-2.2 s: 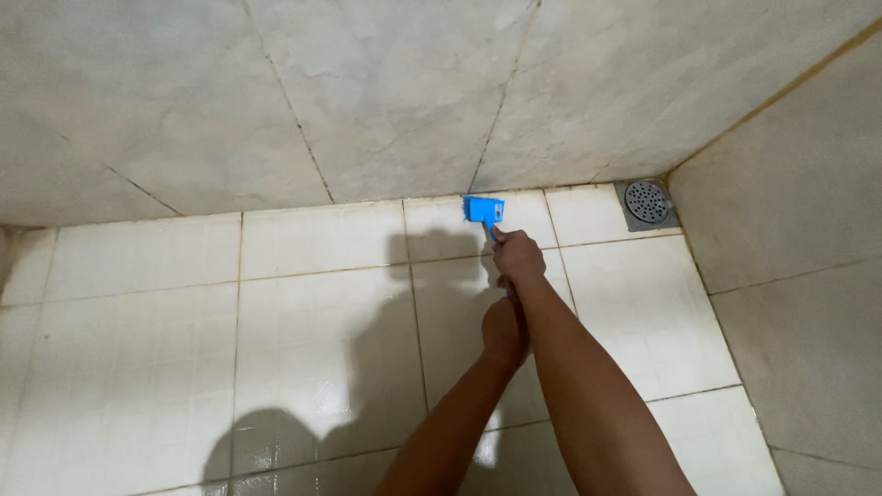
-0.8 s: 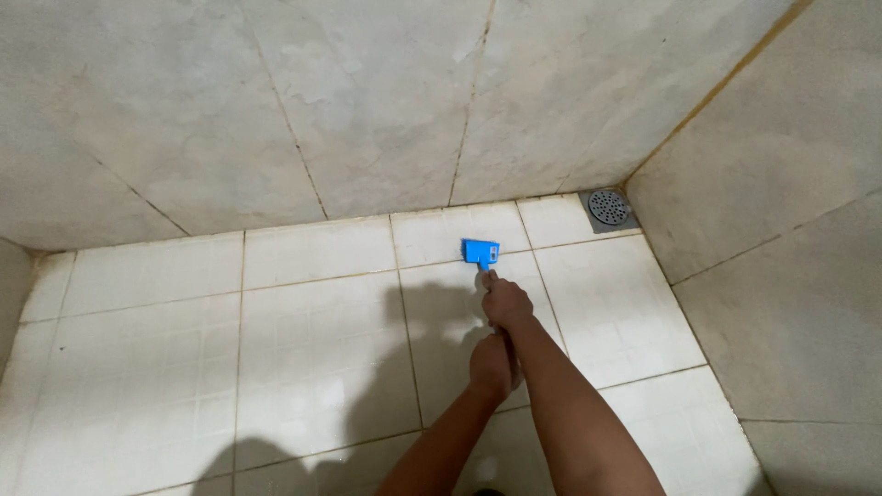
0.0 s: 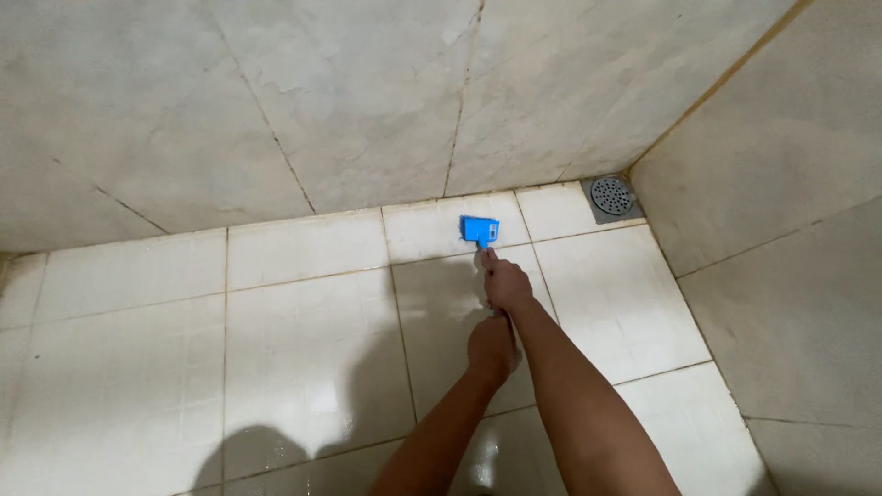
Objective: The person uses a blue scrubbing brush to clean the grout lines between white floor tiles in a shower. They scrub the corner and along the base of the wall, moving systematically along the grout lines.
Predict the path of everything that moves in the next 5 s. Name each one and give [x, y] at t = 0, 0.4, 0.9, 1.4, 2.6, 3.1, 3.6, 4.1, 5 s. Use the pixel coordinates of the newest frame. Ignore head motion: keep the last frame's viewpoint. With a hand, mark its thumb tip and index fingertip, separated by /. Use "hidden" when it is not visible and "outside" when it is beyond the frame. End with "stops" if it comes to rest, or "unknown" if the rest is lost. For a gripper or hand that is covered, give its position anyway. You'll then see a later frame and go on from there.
blue scrubbing brush: [481, 236] [477, 215] [477, 208] [484, 219] [497, 232] [497, 208] [497, 204] [497, 224] [517, 241]
left hand: [508, 347]/[497, 324] [506, 321]/[496, 301] [525, 300]/[510, 297] [533, 306]/[520, 298] [551, 322]/[538, 313] [553, 300]/[534, 282] [546, 291]/[531, 281] [550, 316]/[534, 310] [550, 348]/[529, 331]
right hand: [490, 274]/[479, 256] [488, 253]/[478, 235] [489, 238]/[479, 222] [501, 245]/[487, 235] [509, 251]/[501, 247] [508, 226]/[499, 226] [507, 225]/[501, 221] [507, 243]/[502, 246] [516, 259]/[518, 263]

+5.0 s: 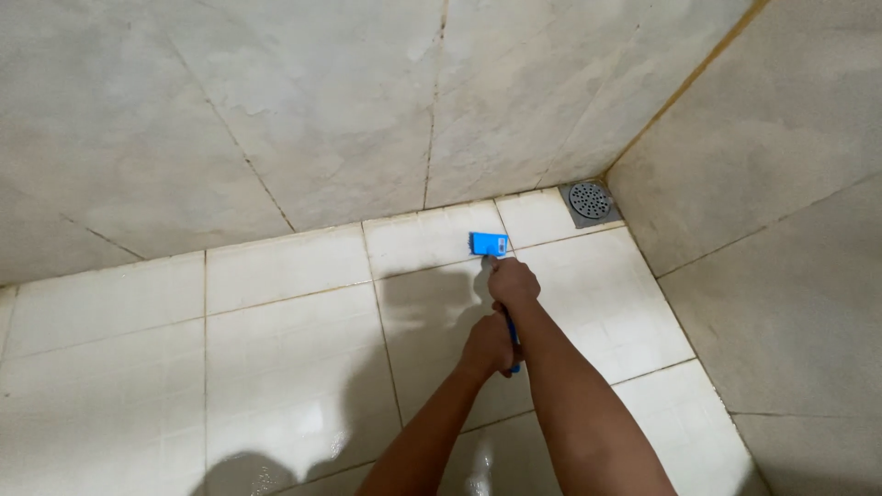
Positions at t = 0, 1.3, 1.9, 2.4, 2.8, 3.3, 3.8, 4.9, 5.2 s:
blue scrubbing brush: [491, 249] [487, 219] [483, 241] [483, 255] [484, 251] [494, 237] [501, 238] [492, 239] [487, 232]
left hand: [528, 352]/[507, 337] [523, 310]/[495, 269] [508, 344]/[487, 301] [500, 362]/[486, 321] [502, 352]/[485, 312] [502, 334]/[494, 283] [497, 332]/[488, 269] [444, 317]/[466, 259] [439, 316]/[461, 257]
right hand: [491, 267]/[494, 271] [491, 235]/[488, 245] [484, 254]/[489, 268] [481, 267]/[485, 279] [483, 265]/[485, 271] [486, 256]/[490, 250] [487, 267]/[485, 258] [477, 283]/[480, 257] [459, 288]/[476, 255]

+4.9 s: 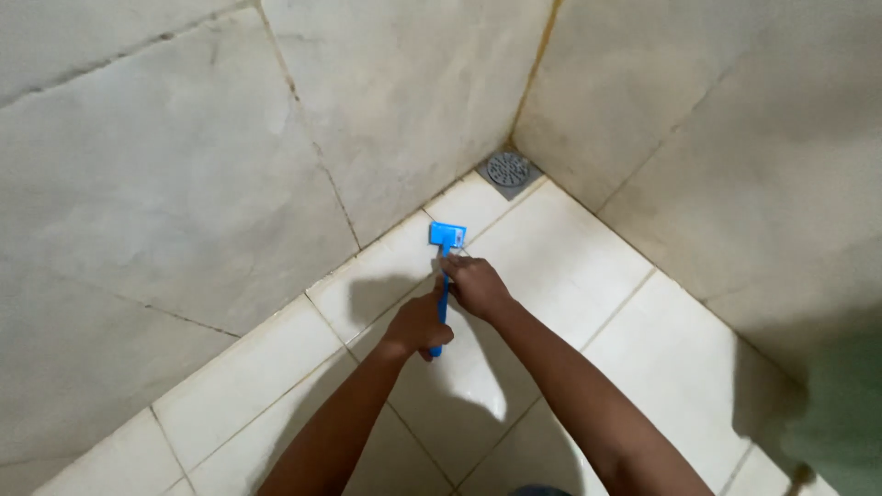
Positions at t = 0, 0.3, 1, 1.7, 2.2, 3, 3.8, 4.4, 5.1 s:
blue scrubbing brush: [446, 242] [439, 238] [451, 241] [465, 222] [471, 197] [477, 201] [461, 231] [462, 198] [456, 208]
left hand: [440, 335]/[433, 271] [434, 336]/[428, 272] [442, 340]/[439, 275] [470, 318]/[457, 254] [473, 280]/[463, 225] [480, 293]/[465, 237] [484, 320]/[456, 262] [475, 282]/[458, 225] [473, 300]/[453, 244]
right hand: [452, 286]/[443, 262] [438, 298]/[438, 261] [458, 296]/[449, 260] [466, 267]/[461, 239] [471, 238]/[469, 213] [472, 248]/[472, 220] [468, 271]/[463, 245] [464, 235]/[464, 213] [458, 248]/[455, 223]

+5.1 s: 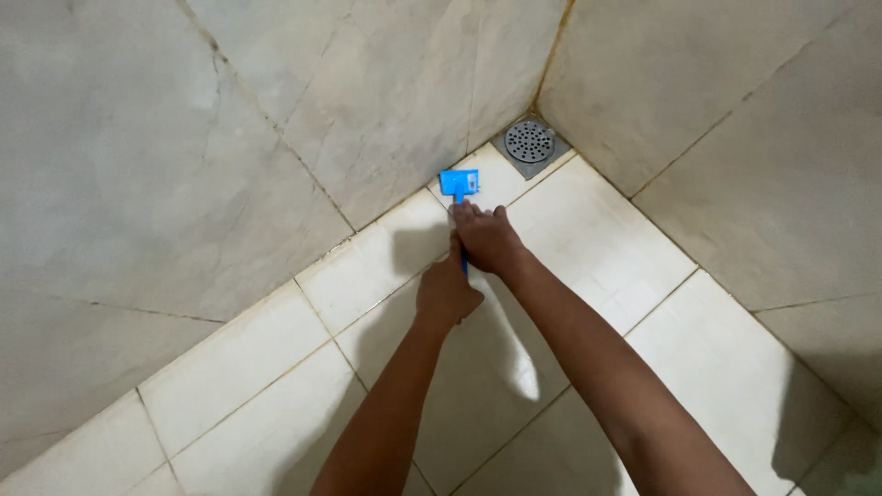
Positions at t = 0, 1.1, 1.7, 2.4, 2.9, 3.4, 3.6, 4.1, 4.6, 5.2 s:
blue scrubbing brush: [459, 189] [478, 241] [490, 219] [504, 182] [513, 197] [500, 233] [494, 245] [488, 252] [514, 231] [550, 196]
left hand: [471, 298]/[452, 231] [465, 366]/[457, 292] [479, 335]/[473, 262] [486, 289]/[487, 222] [486, 303]/[490, 236] [455, 346]/[472, 275] [452, 362]/[468, 283] [445, 372]/[462, 298] [474, 346]/[489, 277] [510, 303]/[527, 237]
right hand: [461, 234]/[459, 205] [462, 294]/[474, 265] [481, 261]/[484, 232] [495, 224]/[503, 198] [495, 242]/[510, 220] [483, 276]/[493, 258] [478, 291]/[487, 273] [473, 300]/[479, 291] [494, 278]/[503, 267] [529, 246]/[544, 220]

